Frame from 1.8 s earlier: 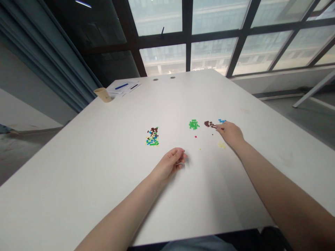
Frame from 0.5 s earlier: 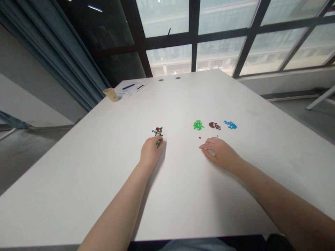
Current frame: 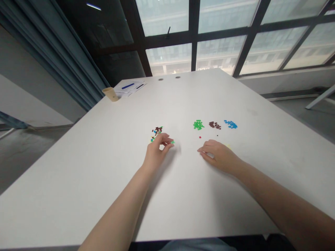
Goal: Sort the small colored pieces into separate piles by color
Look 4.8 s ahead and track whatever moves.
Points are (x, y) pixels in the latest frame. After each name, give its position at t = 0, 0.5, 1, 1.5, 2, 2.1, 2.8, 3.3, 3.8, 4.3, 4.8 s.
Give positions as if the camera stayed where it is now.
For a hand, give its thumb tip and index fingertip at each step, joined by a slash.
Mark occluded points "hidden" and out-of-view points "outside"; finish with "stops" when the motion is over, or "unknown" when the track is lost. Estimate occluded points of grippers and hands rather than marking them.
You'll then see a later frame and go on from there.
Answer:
small green brick: (173, 143) (184, 152) (191, 159) (207, 129) (204, 127) (204, 127) hidden hidden hidden hidden hidden
pale yellow brick: hidden hidden hidden hidden hidden hidden (182, 149) (190, 161) (187, 160) (194, 166) (228, 143)
left hand: (172, 144)/(169, 137) (182, 155)/(182, 147) (188, 160)/(188, 158) (161, 150)/(161, 150) (157, 151)/(158, 150) (156, 151)/(158, 151) (181, 150)/(182, 150) (190, 163)/(189, 162) (189, 161)/(186, 161) (195, 168)/(192, 169) (185, 152)/(186, 147)
right hand: (202, 153)/(198, 155) (201, 154)/(198, 156) (193, 161)/(190, 159) (209, 129)/(209, 130) (206, 127)/(207, 129) (207, 126)/(207, 129) (191, 168)/(188, 168) (194, 165)/(193, 168) (198, 163)/(195, 159) (196, 169)/(193, 167) (229, 139)/(229, 141)

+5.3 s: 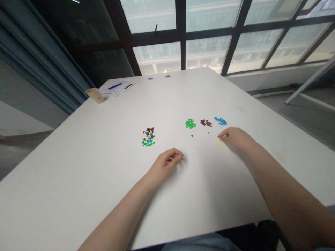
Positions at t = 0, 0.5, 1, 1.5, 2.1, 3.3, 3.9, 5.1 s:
square green brick: hidden hidden hidden (179, 160) (180, 162) (196, 122) hidden hidden
left hand: (181, 157)/(184, 159) (146, 146)/(149, 143) (157, 143)/(159, 142) (178, 159)/(181, 162) (178, 160)/(183, 164) (181, 160)/(182, 162) (168, 152)/(173, 151) (157, 141)/(157, 139)
right hand: (221, 138)/(219, 138) (198, 159)/(205, 165) (195, 164)/(202, 168) (194, 165)/(201, 168) (193, 160)/(197, 163) (198, 122)/(197, 123) (198, 121)/(198, 123) (187, 166)/(192, 171)

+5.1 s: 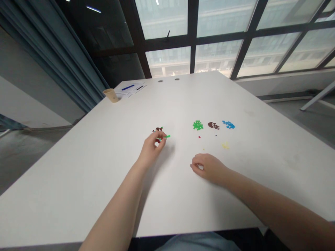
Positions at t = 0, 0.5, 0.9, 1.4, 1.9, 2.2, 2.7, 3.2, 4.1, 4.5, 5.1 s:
long green brick: (167, 137) (185, 148) (185, 149) (189, 152) (198, 135) (199, 131) (200, 131) hidden hidden hidden hidden
tiny pale yellow piece: hidden hidden hidden hidden hidden hidden hidden hidden (184, 151) (184, 150) (189, 156)
left hand: (166, 139)/(166, 138) (183, 151)/(183, 149) (184, 152)/(184, 148) (185, 154)/(187, 152) (182, 148)/(183, 147) (181, 149)/(183, 147) (165, 138)/(167, 137) (158, 146)/(159, 145) (187, 152)/(186, 150) (186, 150)/(188, 147) (191, 157)/(193, 157)
right hand: (193, 166)/(198, 171) (193, 165)/(198, 170) (192, 165)/(198, 170) (195, 157)/(191, 153) (201, 136)/(199, 135) (202, 133)/(201, 132) (201, 130)/(202, 131) (193, 151)/(197, 158) (194, 153)/(198, 160) (194, 153)/(198, 159) (196, 157)/(190, 154)

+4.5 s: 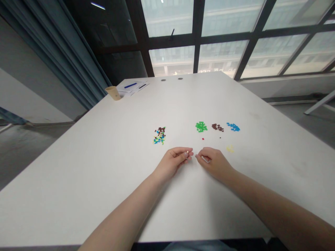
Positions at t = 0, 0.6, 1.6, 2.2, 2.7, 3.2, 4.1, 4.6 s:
tiny pale yellow piece: (187, 152) (193, 159) (226, 144) hidden hidden hidden hidden hidden
tiny pale yellow piece: hidden hidden hidden hidden hidden (183, 148) (196, 159) (197, 161)
left hand: (190, 153)/(191, 150) (196, 160)/(197, 160) (191, 157)/(192, 153) (170, 140)/(172, 139) (161, 146)/(161, 146) (184, 149)/(184, 151) (195, 160)/(196, 162) (197, 161)/(196, 164)
right hand: (198, 156)/(202, 162) (201, 160)/(195, 157) (229, 144)/(226, 144) (233, 140)/(226, 141) (198, 181)/(195, 186) (201, 169)/(198, 173) (201, 162)/(199, 160) (202, 164)/(198, 163)

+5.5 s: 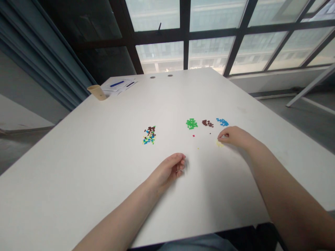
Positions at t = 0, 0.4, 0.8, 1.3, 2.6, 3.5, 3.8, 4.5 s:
tiny green piece: hidden hidden hidden hidden (185, 160) (186, 161) (190, 148) (197, 126)
left hand: (184, 155)/(185, 158) (183, 156)/(184, 159) (170, 146)/(171, 148) (153, 146)/(153, 146) (183, 160)/(182, 154) (185, 162)/(184, 155) (181, 157)/(181, 149) (171, 150)/(172, 143)
right hand: (219, 139)/(219, 140) (223, 136)/(218, 137) (225, 137)/(218, 140) (208, 142)/(202, 144) (194, 155)/(188, 156) (189, 160)/(186, 163) (193, 148)/(191, 149) (201, 126)/(198, 126)

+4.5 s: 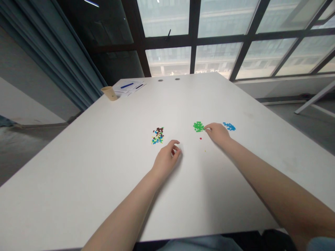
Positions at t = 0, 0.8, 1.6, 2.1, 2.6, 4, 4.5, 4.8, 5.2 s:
small yellow piece: hidden hidden hidden (162, 141) (185, 151) (212, 146) (206, 151) stops
left hand: (179, 151)/(180, 144) (159, 141)/(160, 140) (154, 141)/(156, 139) (161, 143)/(163, 143) (185, 150)/(183, 147) (191, 153)/(191, 154) (189, 150)/(189, 153) (155, 136)/(158, 134) (159, 143)/(161, 141)
right hand: (207, 129)/(205, 129) (209, 134)/(203, 131) (207, 134)/(204, 133) (197, 158)/(197, 161) (198, 157)/(197, 159) (214, 145)/(212, 146) (211, 147)/(207, 149) (203, 159)/(206, 163) (196, 175)/(205, 180)

